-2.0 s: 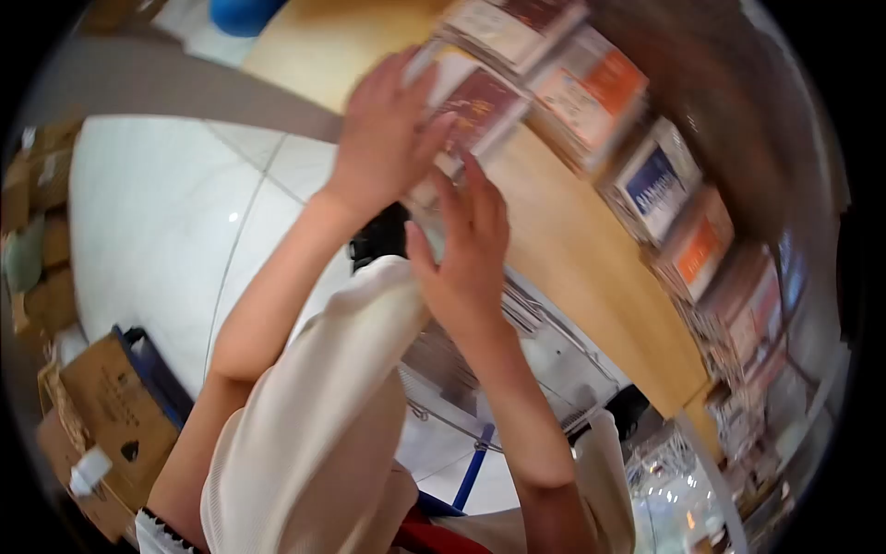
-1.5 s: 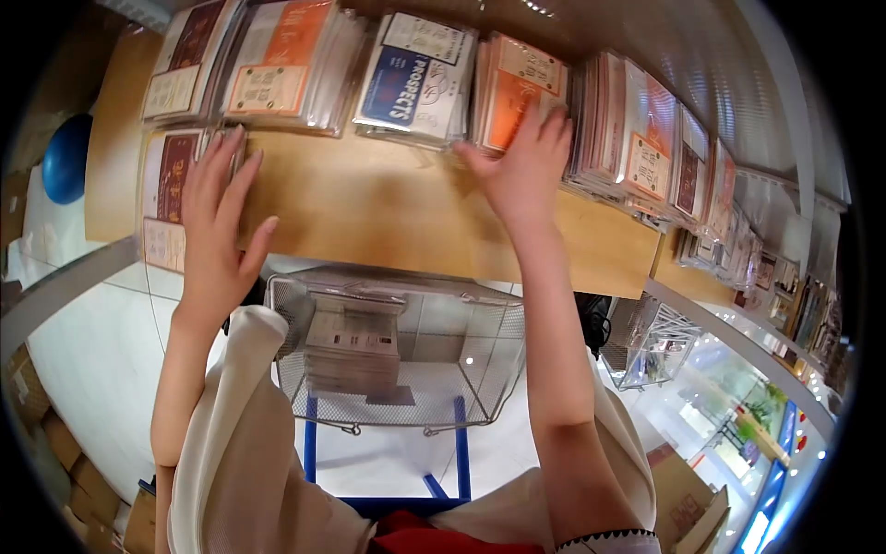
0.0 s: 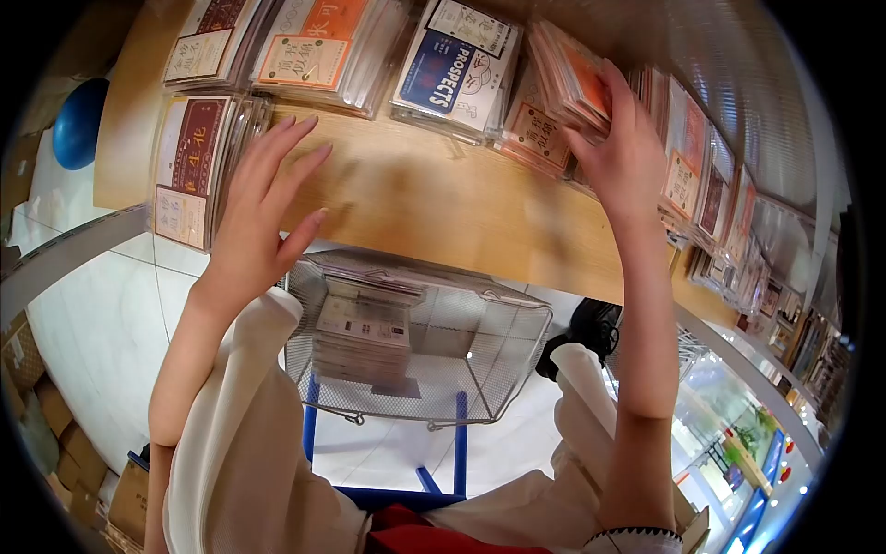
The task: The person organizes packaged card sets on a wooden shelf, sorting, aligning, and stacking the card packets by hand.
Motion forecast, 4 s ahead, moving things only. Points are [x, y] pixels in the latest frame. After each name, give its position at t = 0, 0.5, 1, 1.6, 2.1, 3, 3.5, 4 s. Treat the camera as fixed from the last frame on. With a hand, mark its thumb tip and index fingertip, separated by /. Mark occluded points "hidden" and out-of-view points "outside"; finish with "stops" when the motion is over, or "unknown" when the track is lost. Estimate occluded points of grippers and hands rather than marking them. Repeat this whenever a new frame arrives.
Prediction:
thick stack of orange card packets: [574, 83] [554, 89] [553, 90] [567, 77] [563, 75] [500, 242] [411, 189] [305, 20]
right hand: [565, 133]/[597, 68] [522, 154]/[511, 119] [523, 158]/[482, 127] [573, 121]/[565, 66] [568, 107]/[582, 36] [505, 315]/[577, 254] [409, 241]/[458, 135] outside/[331, 0]

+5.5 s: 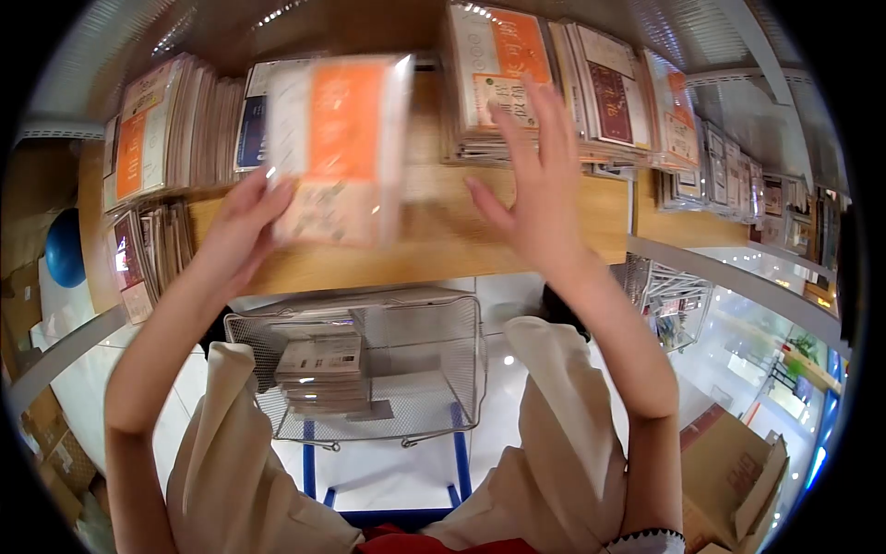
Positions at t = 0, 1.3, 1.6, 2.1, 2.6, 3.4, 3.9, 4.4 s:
small bunch of orange card packets: [339, 150] [221, 256] [241, 249] [261, 258] [250, 260] [258, 262] [228, 246] [241, 275]
single orange card packet: [501, 76] [257, 226] [284, 261] [289, 250] [289, 254] [296, 258] [382, 209] [346, 210]
left hand: [289, 181]/[305, 170] [232, 300]/[233, 254] [240, 278]/[228, 244] [227, 254]/[248, 236] [215, 272]/[244, 237] [235, 273]/[229, 225] [224, 261]/[223, 238] [250, 279]/[244, 256]
right hand: [474, 176]/[495, 99] [256, 317]/[253, 246] [301, 265]/[308, 205] [305, 247]/[316, 231] [323, 251]/[314, 247] [314, 264]/[314, 247] [405, 226]/[408, 210] [306, 267]/[282, 237]

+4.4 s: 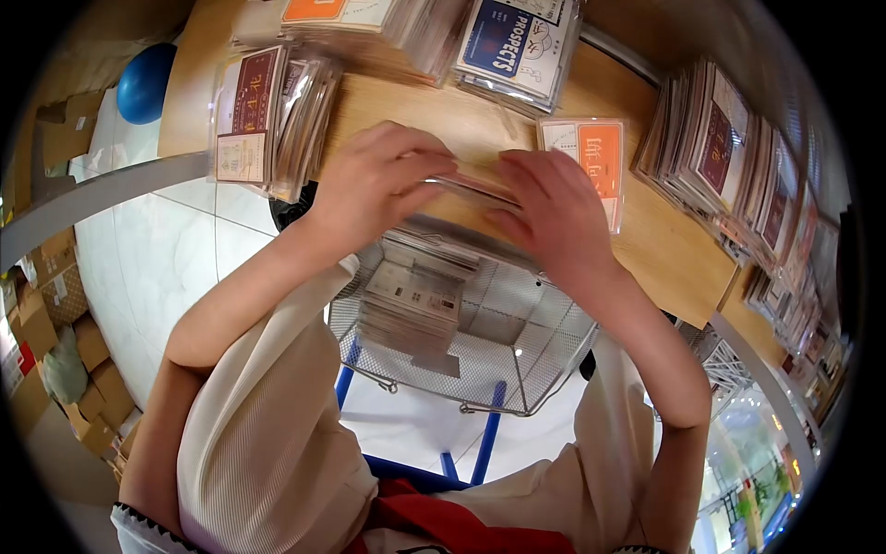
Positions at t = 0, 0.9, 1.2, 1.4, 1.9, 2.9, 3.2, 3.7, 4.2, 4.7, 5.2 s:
small bunch of orange card packets: [468, 187] [460, 203] [463, 203] [463, 201] [462, 198] [458, 198] [458, 198] [460, 201] stops
left hand: [435, 190]/[448, 162] [413, 174]/[413, 133] [418, 175]/[420, 135] [417, 168]/[410, 125] [415, 169]/[417, 136] [407, 164]/[409, 142] [410, 164]/[410, 137] [410, 152]/[413, 141] [405, 146]/[411, 139] [410, 148]/[413, 141] [403, 153]/[411, 151]
right hand: [506, 208]/[506, 166] [493, 193]/[491, 184] [496, 186]/[494, 182] [496, 172]/[490, 174] [516, 180]/[504, 157] [487, 176]/[474, 155] [491, 175]/[475, 154] [489, 174]/[480, 158] [489, 170]/[480, 161] stops

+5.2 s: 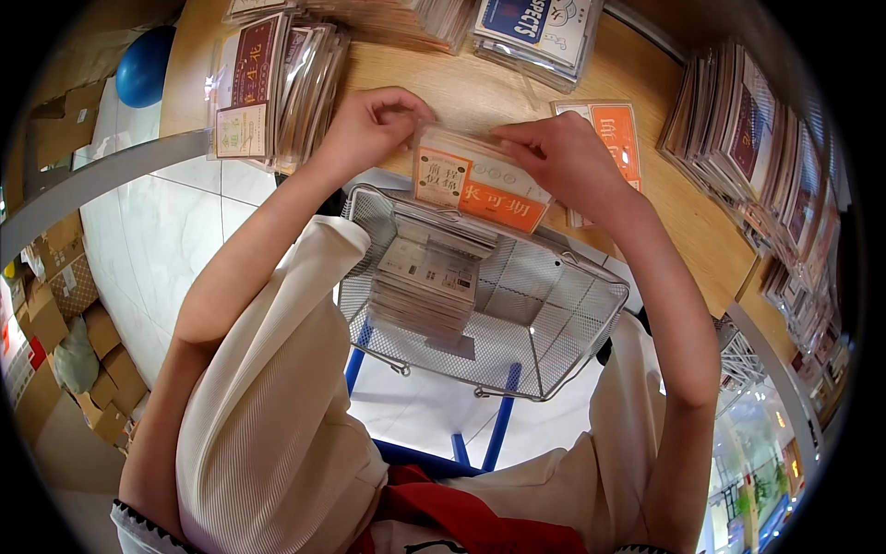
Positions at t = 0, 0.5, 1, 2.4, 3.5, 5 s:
small bunch of orange card packets: [482, 179] [481, 180] [485, 180] [482, 180] [481, 172] [413, 128]
left hand: [417, 123]/[425, 120] [426, 121]/[429, 122] [418, 125]/[434, 118] [434, 174]/[458, 120] [433, 157]/[442, 118] [374, 99]/[377, 91]
right hand: [510, 143]/[502, 137] [515, 146]/[521, 156] [532, 157]/[525, 153] [533, 188]/[542, 150] [514, 158]/[512, 113] [474, 215]/[498, 143]

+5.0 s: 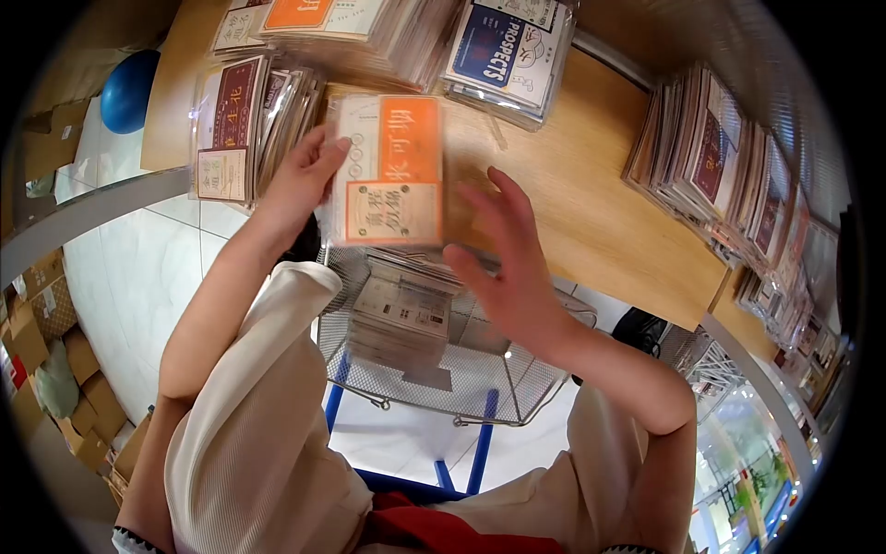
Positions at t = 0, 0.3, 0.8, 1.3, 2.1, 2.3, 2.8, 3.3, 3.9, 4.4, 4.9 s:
small bunch of orange card packets: [386, 170] [397, 155] [401, 155] [385, 151] stops
maroon and white card packet: [714, 141] [714, 141] [714, 141] [720, 144] [380, 142] [210, 73] outside [243, 14] stops
maroon and white card packet: hidden hidden hidden hidden [710, 134] [710, 134] [710, 134] [710, 138] [265, 124] [247, 130] [209, 100]
blue Prospects card packets: hidden hidden hidden hidden hidden hidden hidden hidden hidden [524, 200] [566, 196]
left hand: [349, 145]/[352, 135] [359, 148]/[337, 92] [389, 184]/[403, 131] [393, 224]/[393, 135] [309, 125]/[334, 84] [162, 59]/[165, 43] outside outside [207, 127]/[253, 76] [223, 130]/[194, 87] [251, 122]/[247, 75]
right hand: [445, 259]/[467, 189] [481, 189]/[489, 145] [472, 161]/[472, 122] [659, 178]/[713, 134] [343, 325]/[313, 277] [349, 351]/[325, 302] [636, 221]/[682, 164] [677, 187]/[725, 155] [254, 314]/[232, 281] [498, 256]/[519, 187] [538, 240]/[598, 173]

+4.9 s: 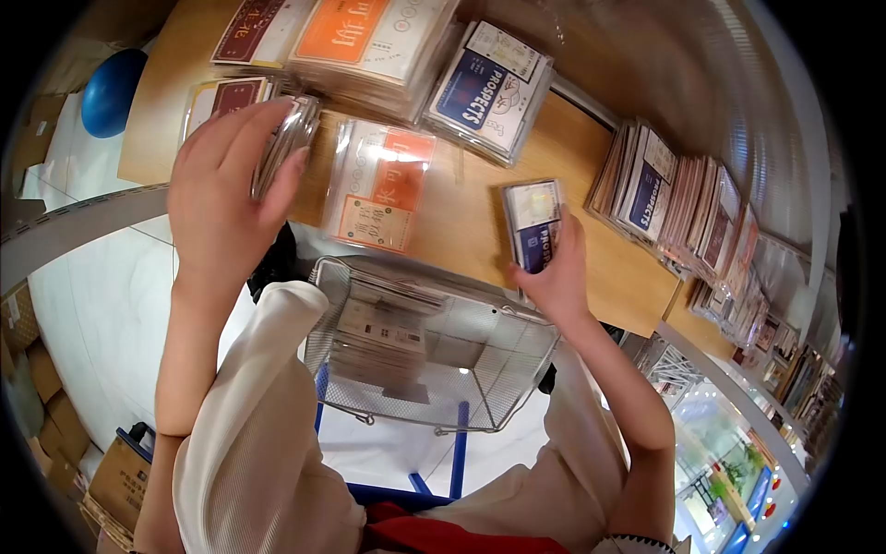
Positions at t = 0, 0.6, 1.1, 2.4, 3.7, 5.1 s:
maroon and white card packet: [221, 118] [221, 155] stops
blue Prospects card packets: [537, 226] [476, 79] [476, 75] [540, 234] [518, 229] [538, 171]
left hand: [277, 151]/[282, 105] [469, 185]/[448, 159] [475, 177]/[465, 170] [499, 258]/[535, 175] [469, 247]/[479, 222] [457, 219]/[474, 214]
right hand: [512, 264]/[565, 205] [495, 73]/[524, 71] [516, 110]/[516, 132] [576, 295]/[585, 264] [519, 253]/[503, 228] [589, 243]/[577, 217]

